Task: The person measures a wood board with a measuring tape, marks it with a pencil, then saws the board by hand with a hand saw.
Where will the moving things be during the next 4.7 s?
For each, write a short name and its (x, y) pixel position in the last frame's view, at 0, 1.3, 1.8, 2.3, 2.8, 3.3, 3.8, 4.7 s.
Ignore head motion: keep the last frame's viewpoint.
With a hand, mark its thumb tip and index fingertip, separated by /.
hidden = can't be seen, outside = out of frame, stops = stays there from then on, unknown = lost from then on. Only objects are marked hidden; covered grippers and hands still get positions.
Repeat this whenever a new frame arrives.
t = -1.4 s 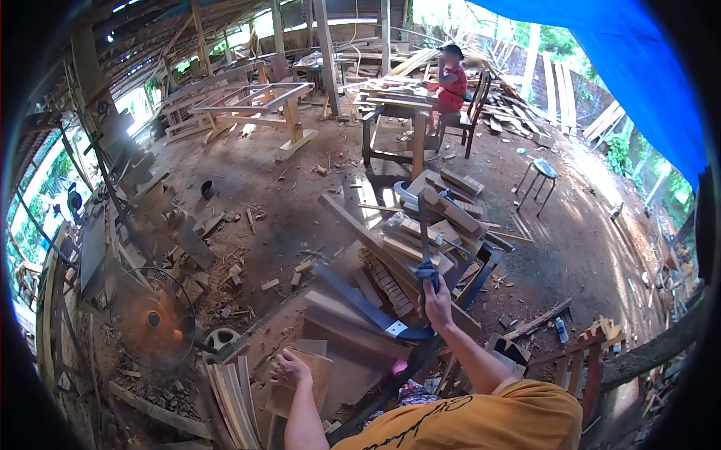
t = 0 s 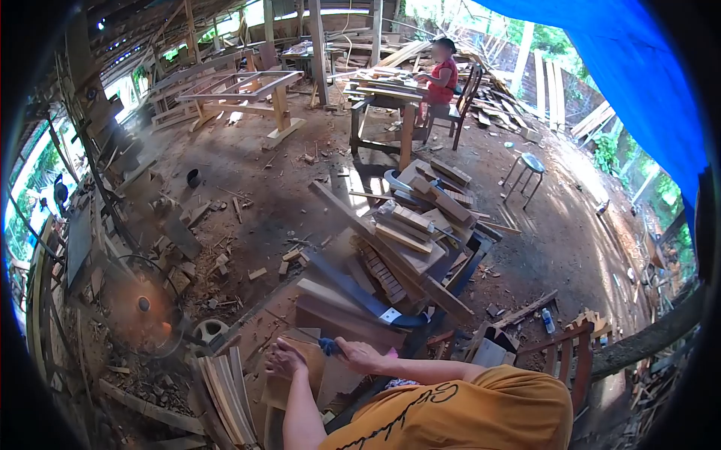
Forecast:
small hand saw with blue handle: (323, 343) (323, 346) (312, 343) (306, 343) (299, 342) (297, 343) (307, 344) (306, 346)
right hand: (335, 353)/(341, 347) (338, 354)/(337, 342) (331, 352)/(326, 341) (323, 350)/(320, 342) (317, 349)/(315, 342) (314, 349)/(315, 344) (325, 351)/(324, 346) (323, 351)/(323, 346)

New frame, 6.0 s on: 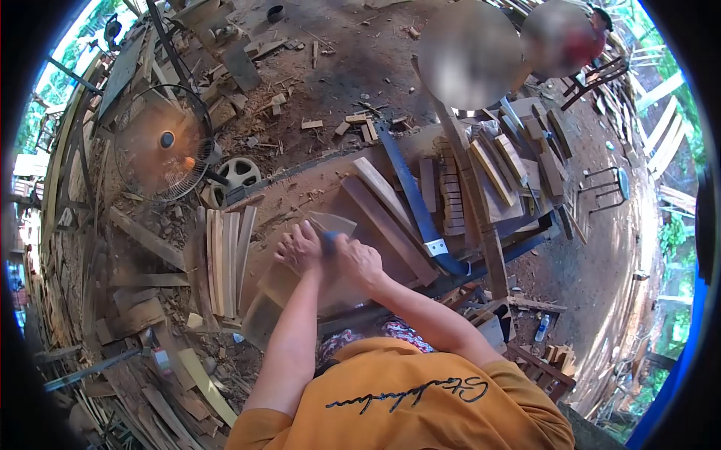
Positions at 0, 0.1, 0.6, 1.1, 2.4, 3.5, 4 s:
small hand saw with blue handle: (328, 238) (335, 243) (341, 247) (324, 237) (335, 246) stops

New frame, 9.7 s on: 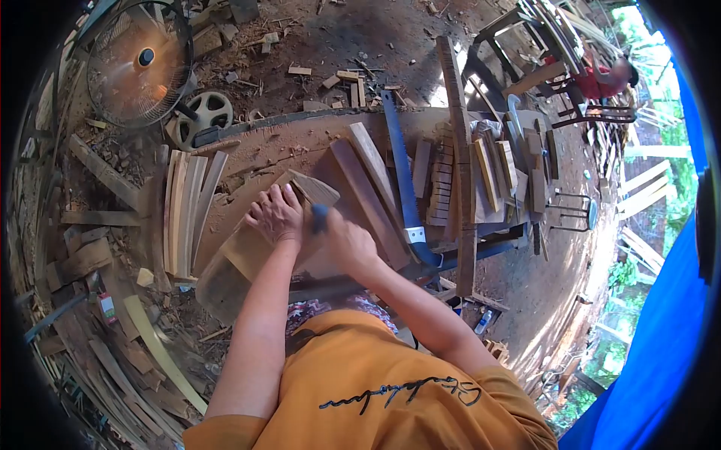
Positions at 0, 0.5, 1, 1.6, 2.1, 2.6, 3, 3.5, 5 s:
small hand saw with blue handle: (317, 211) (303, 200) (321, 218) (347, 247) (341, 240) (332, 225) (384, 289) (397, 295) (390, 286)
left hand: (286, 187)/(275, 192) (284, 187)/(275, 191) (284, 187)/(275, 192) (286, 188)/(276, 190) (285, 188)/(275, 193) (285, 188)/(274, 191) (286, 188)/(275, 192) (294, 202)/(270, 190) (276, 214)/(269, 197)
right hand: (333, 235)/(339, 228) (322, 223)/(326, 214) (338, 238)/(341, 231) (357, 271)/(366, 258) (355, 261)/(360, 249) (352, 250)/(355, 241) (390, 311)/(396, 304) (399, 319)/(407, 313) (391, 309)/(399, 297)

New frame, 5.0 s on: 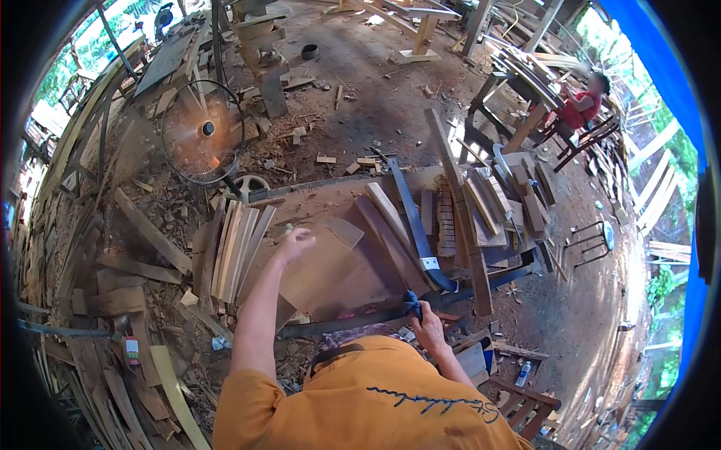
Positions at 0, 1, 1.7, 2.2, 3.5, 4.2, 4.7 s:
small hand saw with blue handle: (409, 295) (361, 259) (344, 248) (352, 254) (341, 245) (353, 255) (343, 247)
left hand: (315, 242)/(309, 234) (316, 220)/(311, 229) stops
right hand: (412, 315)/(419, 304) (371, 268)/(376, 260) (360, 256)/(361, 250) (360, 257)/(363, 251) (352, 254)/(355, 249) (356, 258)/(360, 252) (353, 254)/(356, 247)

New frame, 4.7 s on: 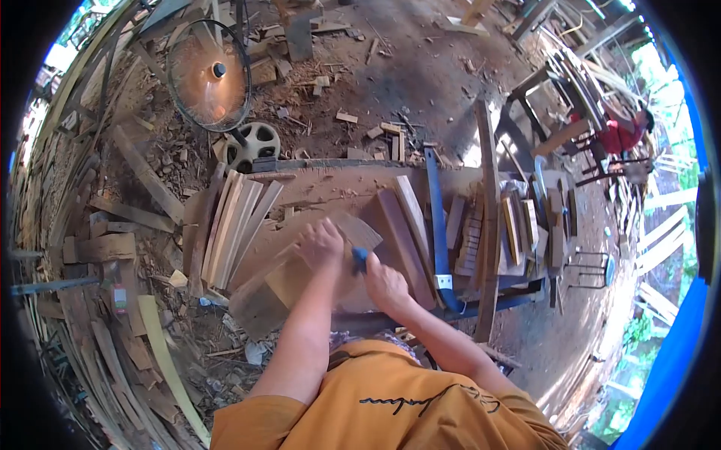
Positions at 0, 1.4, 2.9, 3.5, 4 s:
small hand saw with blue handle: (357, 254) (354, 254) (492, 252) (480, 247) (480, 253)
right hand: (369, 274)/(374, 266) (373, 271)/(375, 266) (496, 285)/(508, 278) (471, 284)/(484, 274) (442, 297)/(456, 289)

